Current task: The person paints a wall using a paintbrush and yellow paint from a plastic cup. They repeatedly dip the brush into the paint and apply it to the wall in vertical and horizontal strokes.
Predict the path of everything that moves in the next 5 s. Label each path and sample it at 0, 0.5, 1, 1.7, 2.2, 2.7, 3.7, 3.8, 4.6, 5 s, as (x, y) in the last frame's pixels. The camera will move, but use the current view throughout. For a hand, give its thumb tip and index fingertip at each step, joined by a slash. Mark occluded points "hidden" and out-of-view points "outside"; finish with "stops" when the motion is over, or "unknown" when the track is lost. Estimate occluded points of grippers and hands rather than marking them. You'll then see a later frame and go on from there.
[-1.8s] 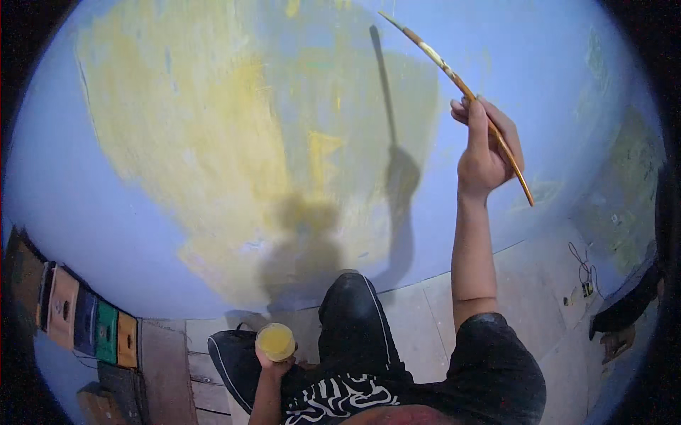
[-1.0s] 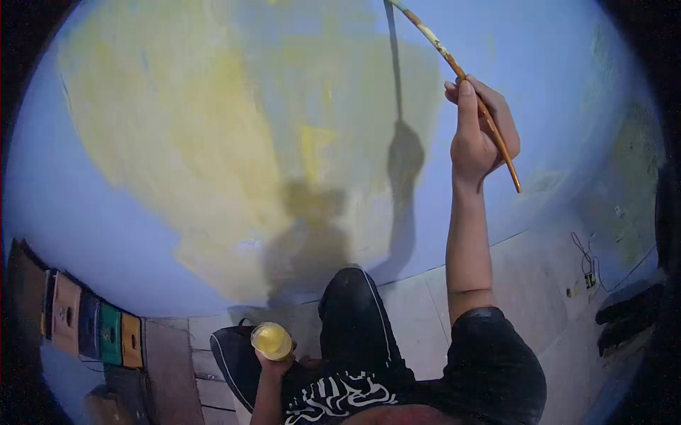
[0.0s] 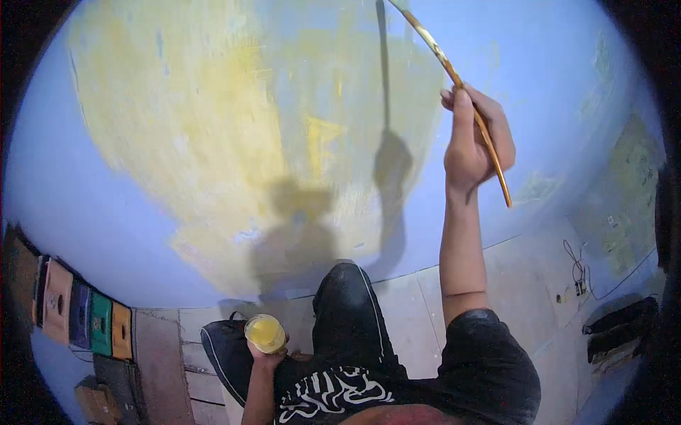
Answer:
long wooden paintbrush: (460, 85) (455, 75) (461, 120) (345, 287) (334, 309) (319, 316) (347, 285) (348, 283) (357, 258) (456, 104)
plastic cup of yellow paint: (265, 334) (264, 334) (263, 335) (270, 334) (297, 320) (298, 322) (298, 322) (297, 322) (278, 334) (272, 333)
left hand: (248, 328)/(266, 320) (247, 329)/(265, 320) (249, 330)/(264, 323) (251, 328)/(267, 319) (264, 315)/(287, 308) (264, 313)/(287, 309) (265, 314)/(288, 310) (265, 314)/(288, 310) (253, 322)/(276, 319) (253, 324)/(271, 319)
right hand: (469, 97)/(467, 89) (460, 83)/(459, 77) (468, 129)/(466, 125) (362, 281)/(360, 283) (339, 308)/(337, 306) (315, 317)/(313, 316) (354, 270)/(357, 274) (357, 269)/(360, 272) (362, 250)/(367, 256) (461, 118)/(466, 123)

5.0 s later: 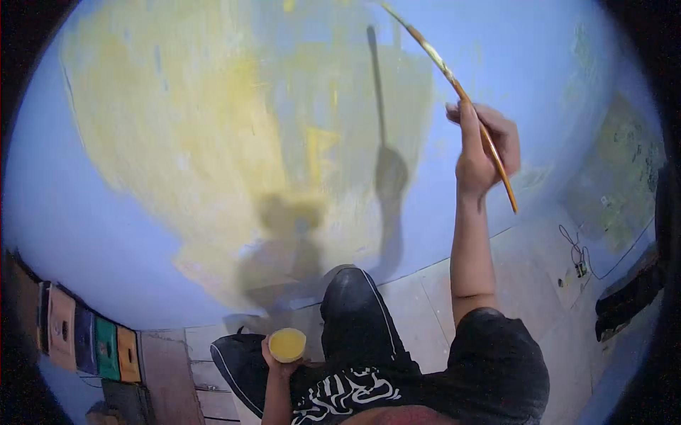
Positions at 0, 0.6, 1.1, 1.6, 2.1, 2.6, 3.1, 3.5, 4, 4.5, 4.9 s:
long wooden paintbrush: (463, 96) (461, 79) (484, 91) (468, 131) (442, 192) (335, 310) (330, 329) (323, 331) (346, 299) (348, 291) (351, 289)
plastic cup of yellow paint: (286, 345) (282, 345) (280, 344) (278, 345) (278, 345) (287, 340) (292, 334) stops
right hand: (468, 108)/(474, 112) (457, 76)/(462, 77) (483, 88)/(484, 91) (470, 133)/(471, 137) (450, 202)/(453, 205) (338, 311)/(338, 308) (326, 327)/(327, 326) (313, 331)/(313, 332) (346, 291)/(347, 297) (352, 276)/(353, 281) (355, 274)/(356, 279)

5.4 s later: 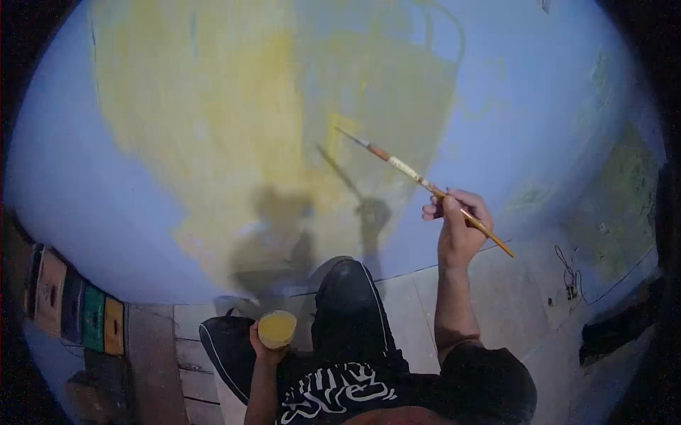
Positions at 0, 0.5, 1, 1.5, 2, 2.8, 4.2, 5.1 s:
long wooden paintbrush: (430, 186) (472, 98) (475, 96) (469, 124) (477, 93) (480, 88) (478, 105) (476, 69)
right hand: (447, 198)/(447, 198) (472, 97)/(475, 91) (471, 91)/(472, 88) (468, 120)/(468, 117) (471, 86)/(472, 82) (477, 80)/(478, 78) (471, 92)/(467, 93) (470, 62)/(466, 59)

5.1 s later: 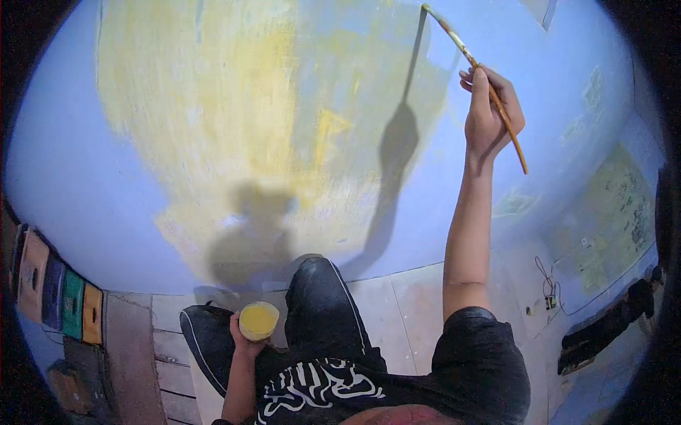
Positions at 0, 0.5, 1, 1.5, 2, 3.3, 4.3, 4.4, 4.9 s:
long wooden paintbrush: (486, 81) (495, 82) (501, 84) (475, 86) (463, 83) (286, 331) (302, 316) (304, 315) (313, 306)
plastic cup of yellow paint: (257, 321) (252, 325) (247, 338) (244, 338) (245, 338) (259, 332) stops
left hand: (235, 313)/(256, 306) (229, 316)/(250, 309) (220, 325)/(244, 321) (219, 325)/(241, 321) (218, 324)/(242, 321) (225, 320)/(251, 318) (227, 321)/(250, 318) stops
right hand: (482, 74)/(478, 71) (490, 74)/(485, 71) (495, 69)/(487, 68) (468, 71)/(462, 72) (456, 75)/(458, 66) (289, 331)/(291, 329) (303, 308)/(307, 310) (306, 307)/(310, 309) (316, 296)/(321, 297)

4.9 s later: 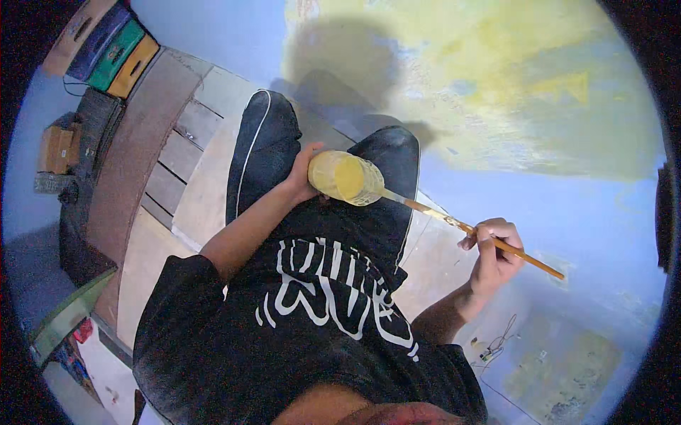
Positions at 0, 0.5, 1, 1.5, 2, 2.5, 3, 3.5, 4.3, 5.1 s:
long wooden paintbrush: (470, 231) (469, 223) (490, 211) (636, 259) (638, 238) (634, 237) (637, 237) (650, 243) (632, 244) (645, 243)
plastic cup of yellow paint: (346, 177) (343, 176) (322, 178) (313, 157) stops
left hand: (320, 142)/(344, 156) (315, 140)/(342, 155) (307, 144)/(330, 155) (295, 135)/(322, 137) (294, 134)/(319, 138) (296, 134)/(320, 139) (296, 135)/(324, 143) (300, 133)/(325, 141) (298, 134)/(321, 140) (303, 134)/(326, 143)
right hand: (484, 227)/(484, 232) (493, 218)/(487, 225) (513, 222)/(510, 231) (635, 255)/(638, 255) (640, 230)/(648, 228) (637, 229)/(644, 226) (638, 230)/(645, 227) (656, 236)/(654, 233) (641, 234)/(637, 232) (650, 241)/(647, 237)

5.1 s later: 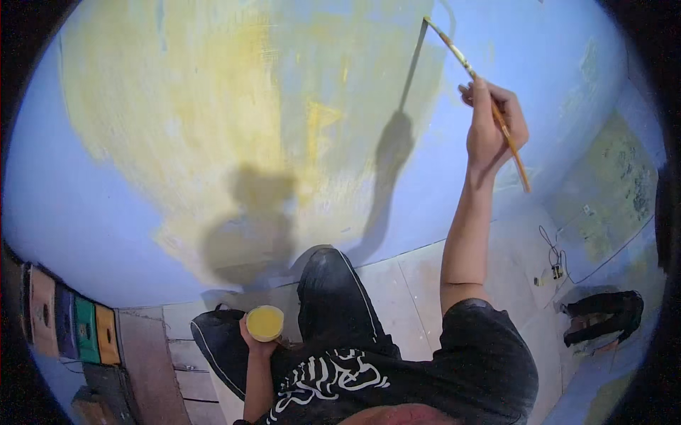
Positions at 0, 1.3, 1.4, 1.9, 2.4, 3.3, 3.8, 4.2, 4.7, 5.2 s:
long wooden paintbrush: (487, 95) (328, 315) (327, 314) (329, 309) (354, 277) (366, 273) (359, 281) (361, 282) (363, 238) (521, 117)
plastic cup of yellow paint: (264, 323) (292, 314) (291, 314) (292, 315) (292, 315) (291, 313) (291, 315) (296, 316) (288, 322) (270, 323)
left hand: (244, 316)/(262, 309) (256, 307)/(281, 299) (256, 307)/(280, 299) (255, 307)/(279, 299) (256, 307)/(281, 300) (256, 308)/(281, 300) (255, 307)/(280, 300) (259, 308)/(285, 302) (258, 309)/(281, 303) (247, 315)/(266, 308)
right hand: (487, 86)/(483, 89) (315, 316)/(316, 316) (312, 318)/(312, 317) (317, 313)/(318, 311) (354, 272)/(353, 273) (370, 264)/(371, 264) (364, 279)/(358, 275) (366, 284)/(359, 278) (387, 235)/(381, 234) (521, 114)/(521, 105)

